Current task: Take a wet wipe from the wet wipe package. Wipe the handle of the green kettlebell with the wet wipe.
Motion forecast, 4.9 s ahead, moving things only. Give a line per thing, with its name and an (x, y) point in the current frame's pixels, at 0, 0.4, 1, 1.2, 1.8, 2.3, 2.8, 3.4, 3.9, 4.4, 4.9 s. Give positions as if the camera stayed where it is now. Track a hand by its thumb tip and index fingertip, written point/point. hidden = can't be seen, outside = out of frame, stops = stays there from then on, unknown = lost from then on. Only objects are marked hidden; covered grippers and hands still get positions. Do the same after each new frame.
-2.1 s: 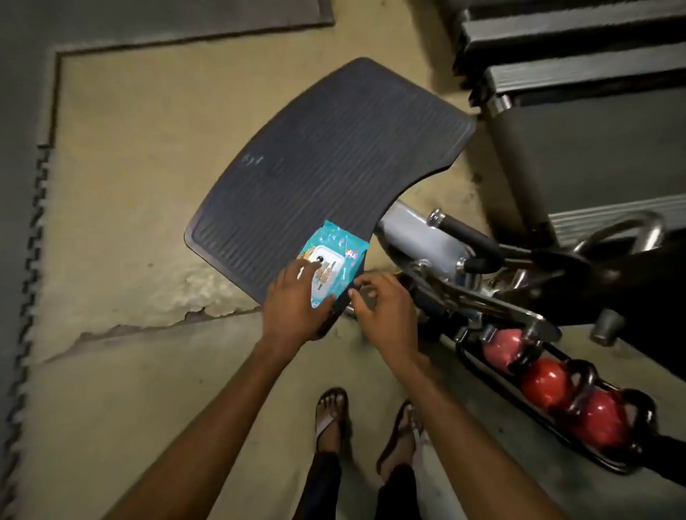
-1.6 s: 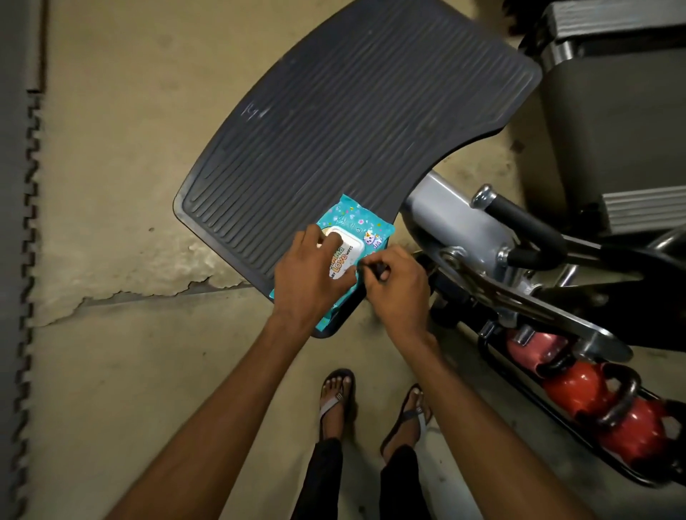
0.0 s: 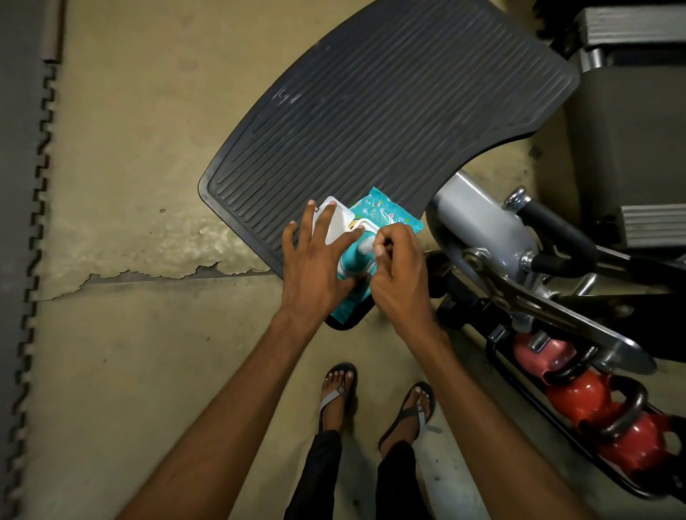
teal wet wipe package with flip lid: (360, 251) (361, 253) (375, 257) (368, 259) stops
white wet wipe: (369, 246) (373, 240) (459, 261) (579, 330) hidden hidden hidden hidden outside hidden hidden
left hand: (359, 272)/(355, 231) (360, 276)/(354, 231) (377, 277)/(367, 226) (511, 339)/(520, 266) unknown
right hand: (379, 248)/(379, 245) (363, 256)/(387, 232) (495, 269)/(489, 258) (619, 339)/(632, 326) unknown

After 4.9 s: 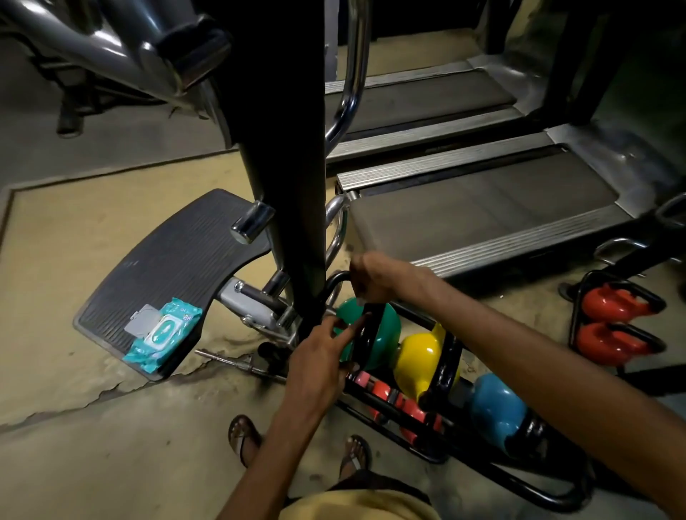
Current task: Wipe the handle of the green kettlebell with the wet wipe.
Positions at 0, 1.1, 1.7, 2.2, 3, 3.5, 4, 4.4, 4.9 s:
white wet wipe: hidden (347, 343) (371, 362) (383, 320) (393, 269) (369, 267) hidden hidden hidden
left hand: (355, 358)/(365, 308) (332, 354)/(351, 293) (342, 364)/(369, 302) (352, 367)/(368, 305) (353, 366)/(368, 302) (353, 365)/(368, 302) (356, 362)/(366, 303) (358, 365)/(338, 287) (358, 368)/(329, 287)
right hand: (358, 292)/(359, 285) (348, 359)/(340, 351) (372, 370)/(374, 353) (381, 323)/(385, 318) (389, 272)/(393, 269) (368, 263)/(377, 264) (361, 264)/(363, 263) (365, 280)/(371, 273) (367, 266)/(374, 259)

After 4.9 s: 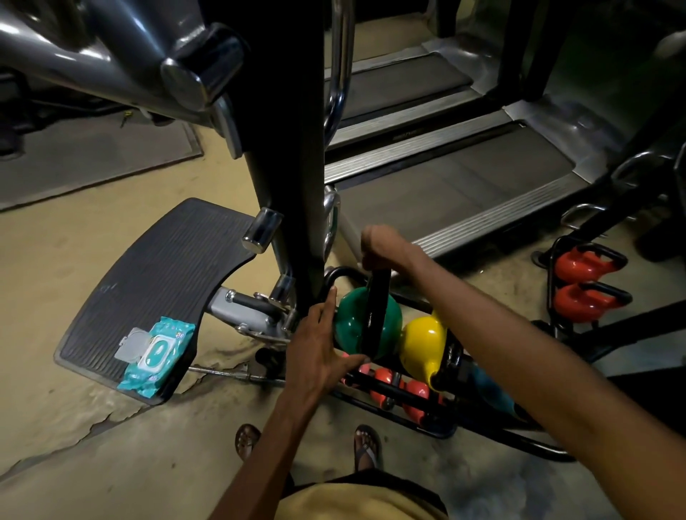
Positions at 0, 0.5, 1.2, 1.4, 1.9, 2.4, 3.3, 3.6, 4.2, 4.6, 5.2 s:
white wet wipe: hidden (393, 278) (393, 290) (393, 275) hidden hidden (356, 356) (354, 353) (361, 320) (370, 293) (381, 260)
left hand: (371, 360)/(332, 285) (366, 354)/(374, 285) (366, 356)/(376, 285) (367, 354)/(377, 284) (366, 355)/(376, 286) (364, 357)/(375, 288) (339, 350)/(372, 289) (350, 355)/(372, 288) (363, 353)/(344, 283) (365, 356)/(343, 284) (361, 355)/(373, 290)
right hand: (365, 259)/(370, 252) (380, 284)/(384, 283) (392, 291)/(394, 288) (385, 282)/(390, 278) (384, 289)/(378, 286) (373, 332)/(367, 325) (353, 360)/(361, 364) (353, 358)/(358, 351) (358, 326)/(363, 314) (368, 281)/(369, 275) (387, 262)/(387, 261)

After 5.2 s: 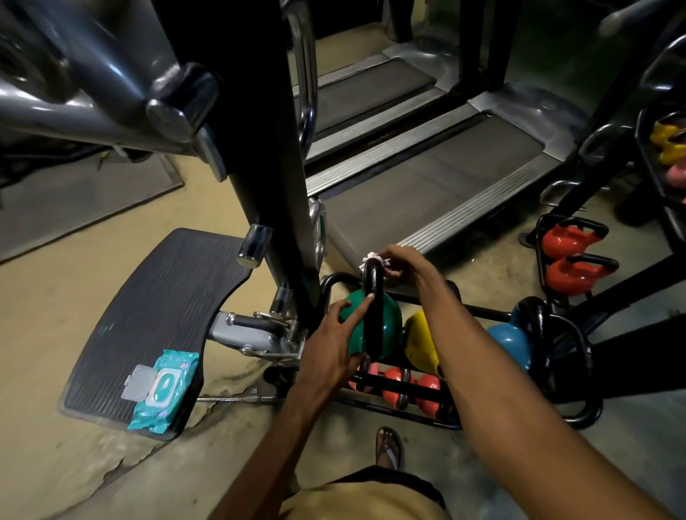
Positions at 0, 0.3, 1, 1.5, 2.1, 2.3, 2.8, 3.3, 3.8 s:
white wet wipe: (373, 261) (379, 261) (383, 266) (376, 294) (381, 262) (369, 264) (367, 291) (365, 321) (386, 348)
left hand: (367, 355)/(369, 289) (367, 355)/(370, 289) (369, 356)/(368, 290) (372, 356)/(359, 289) (370, 358)/(360, 291) (372, 357)/(356, 289) (374, 359)/(346, 284) (353, 360)/(350, 288) (368, 364)/(368, 292)
right hand: (379, 262)/(379, 261) (381, 269)/(381, 264) (383, 264)/(382, 266) (377, 297)/(380, 292) (377, 269)/(381, 265) (371, 265)/(370, 260) (364, 253)/(368, 258) (365, 350)/(358, 334) (388, 350)/(387, 339)

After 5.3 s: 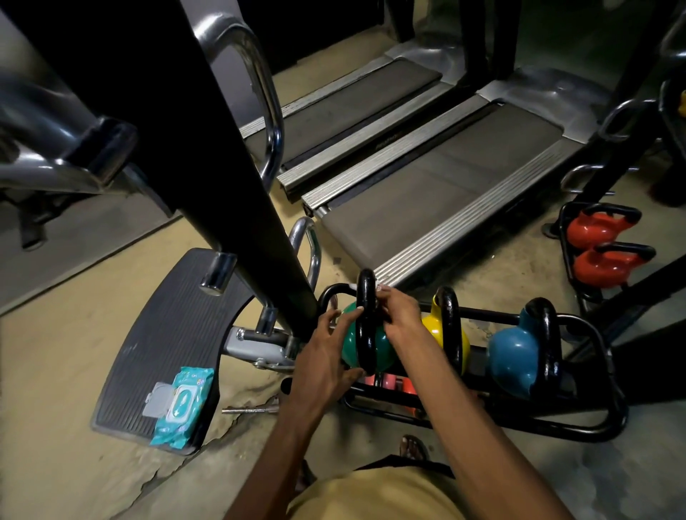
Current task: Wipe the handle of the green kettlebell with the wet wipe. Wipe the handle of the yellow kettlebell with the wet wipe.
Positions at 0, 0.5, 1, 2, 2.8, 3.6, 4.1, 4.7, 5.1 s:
white wet wipe: (381, 288) (379, 274) (380, 274) (364, 267) hidden (373, 268) (380, 294) (457, 300) (452, 290)
left hand: (367, 369)/(358, 304) (366, 368)/(358, 302) (368, 368)/(359, 303) (366, 371)/(357, 304) (371, 370)/(338, 306) (368, 371)/(350, 298) (369, 371)/(357, 300) (446, 399)/(450, 331) (452, 390)/(452, 335)
right hand: (372, 298)/(371, 290) (378, 274)/(379, 270) (375, 272)/(378, 272) (364, 264)/(368, 266) (344, 272)/(347, 264) (378, 278)/(373, 270) (382, 299)/(377, 292) (462, 301)/(456, 291) (452, 292)/(450, 287)

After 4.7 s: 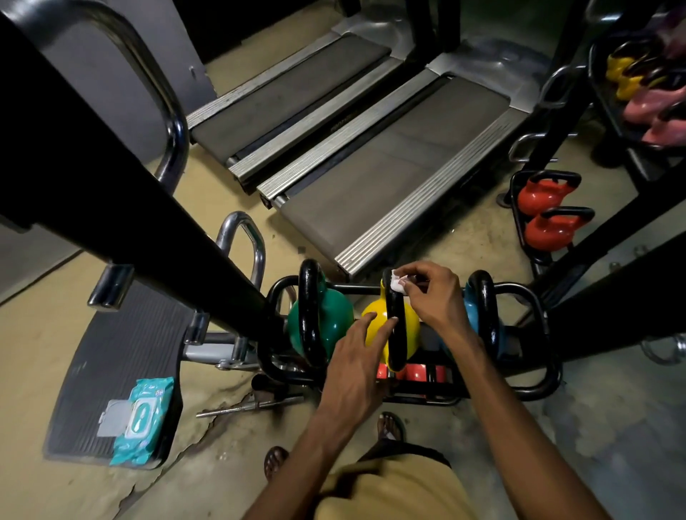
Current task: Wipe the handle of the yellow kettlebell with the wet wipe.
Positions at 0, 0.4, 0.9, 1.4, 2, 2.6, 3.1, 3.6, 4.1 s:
white wet wipe: (399, 282) (394, 272) (402, 275) (391, 274) (384, 285) (377, 295) (385, 319) (394, 266) (399, 340)
left hand: (392, 381)/(391, 314) (398, 372)/(393, 317) (401, 369)/(394, 316) (397, 368)/(392, 315) (400, 367)/(390, 316) (401, 369)/(380, 318) (400, 366)/(357, 313) (399, 370)/(381, 301) (386, 373)/(388, 303)
right hand: (404, 283)/(396, 274) (395, 274)/(392, 269) (396, 277)/(397, 271) (394, 274)/(387, 273) (373, 276)/(376, 266) (383, 301)/(389, 294) (382, 321)/(387, 318) (391, 274)/(391, 275) (397, 347)/(404, 343)

